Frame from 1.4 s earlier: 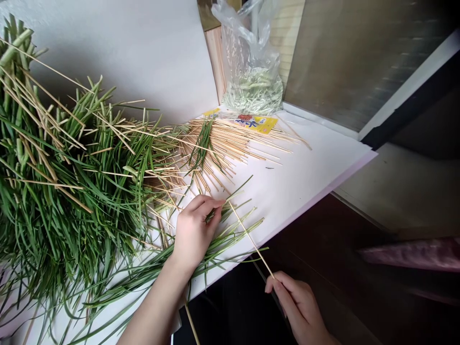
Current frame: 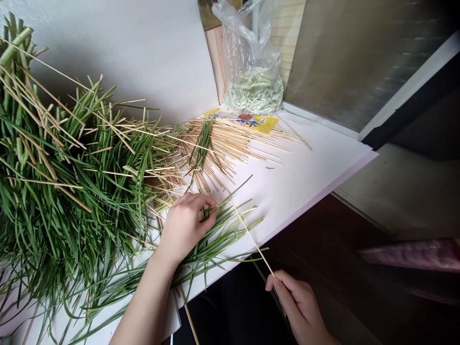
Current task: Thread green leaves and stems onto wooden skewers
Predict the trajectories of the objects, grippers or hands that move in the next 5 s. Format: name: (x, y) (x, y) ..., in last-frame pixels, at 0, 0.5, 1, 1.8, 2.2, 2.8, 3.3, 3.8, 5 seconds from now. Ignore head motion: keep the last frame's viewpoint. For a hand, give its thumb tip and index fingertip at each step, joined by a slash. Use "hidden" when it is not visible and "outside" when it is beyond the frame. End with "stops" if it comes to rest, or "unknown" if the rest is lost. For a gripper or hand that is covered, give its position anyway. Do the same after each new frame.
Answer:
left hand: (214, 211)/(216, 208) (221, 206)/(224, 202) (223, 206)/(227, 203) (232, 217)/(235, 217) (220, 208)/(221, 206) (215, 204)/(214, 203) (225, 206)/(226, 201) (225, 205)/(228, 201) (225, 206)/(231, 202)

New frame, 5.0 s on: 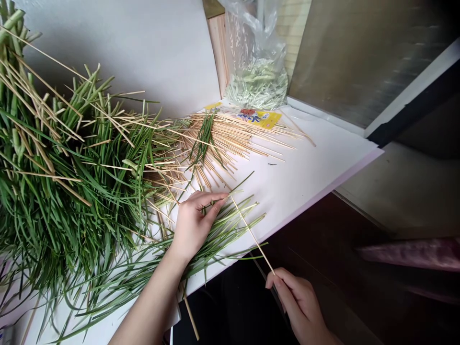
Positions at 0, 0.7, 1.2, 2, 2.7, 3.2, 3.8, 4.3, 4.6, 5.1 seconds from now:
green chive stalk: (223, 198) (224, 198) (223, 198) (224, 198) (224, 199) (225, 199) (232, 210) hidden hidden hidden
left hand: (226, 201)/(232, 198) (225, 200)/(229, 197) (226, 201)/(230, 197) (225, 200)/(231, 196) (226, 201)/(232, 198) (227, 202)/(231, 199) (233, 212)/(239, 211) (218, 209)/(219, 206) (217, 205)/(216, 202) (224, 204)/(222, 197)

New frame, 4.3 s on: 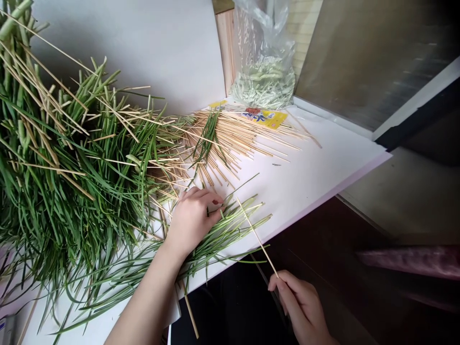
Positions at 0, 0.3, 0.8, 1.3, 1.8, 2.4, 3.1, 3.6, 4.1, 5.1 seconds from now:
chive stalk with thick pale end: hidden hidden (227, 196) (230, 197) (222, 197) (228, 196) (228, 197) (229, 199) (236, 208) hidden
left hand: (221, 208)/(222, 205) (220, 203)/(219, 200) (227, 202)/(226, 196) (230, 205)/(232, 198) (223, 207)/(221, 204) (226, 203)/(228, 199) (226, 203)/(228, 200) (228, 205)/(229, 206) (230, 212)/(237, 212) outside

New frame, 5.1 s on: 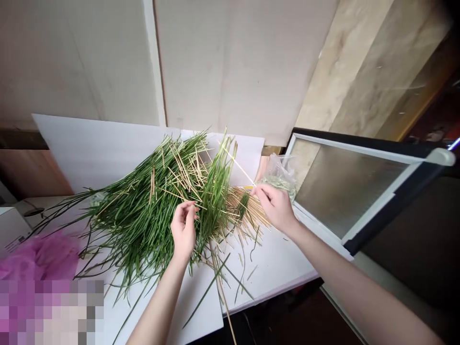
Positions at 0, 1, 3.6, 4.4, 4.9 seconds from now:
wooden skewer threaded with chives: (237, 164) (150, 96) hidden hidden hidden
pink plastic bag: (40, 268) (40, 268) outside outside outside
left hand: (195, 207)/(196, 204) (187, 234)/(194, 236) outside outside (15, 332)/(6, 329)
right hand: (259, 189)/(253, 197) (166, 114)/(166, 122) outside outside/(8, 244) (0, 249)/(16, 254)

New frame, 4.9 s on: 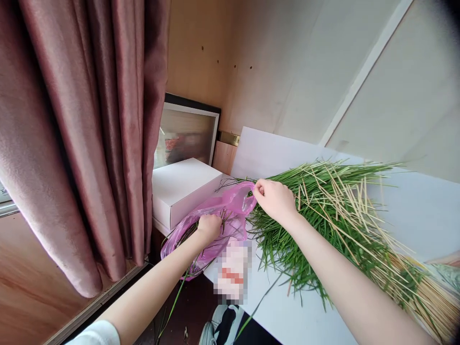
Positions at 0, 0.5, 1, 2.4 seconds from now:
handful of loose chives: (201, 235) (204, 231) (206, 231) (211, 221)
right hand: (257, 188)/(256, 194) (263, 190)/(261, 196) (264, 193)/(262, 198) (269, 189)/(267, 194)

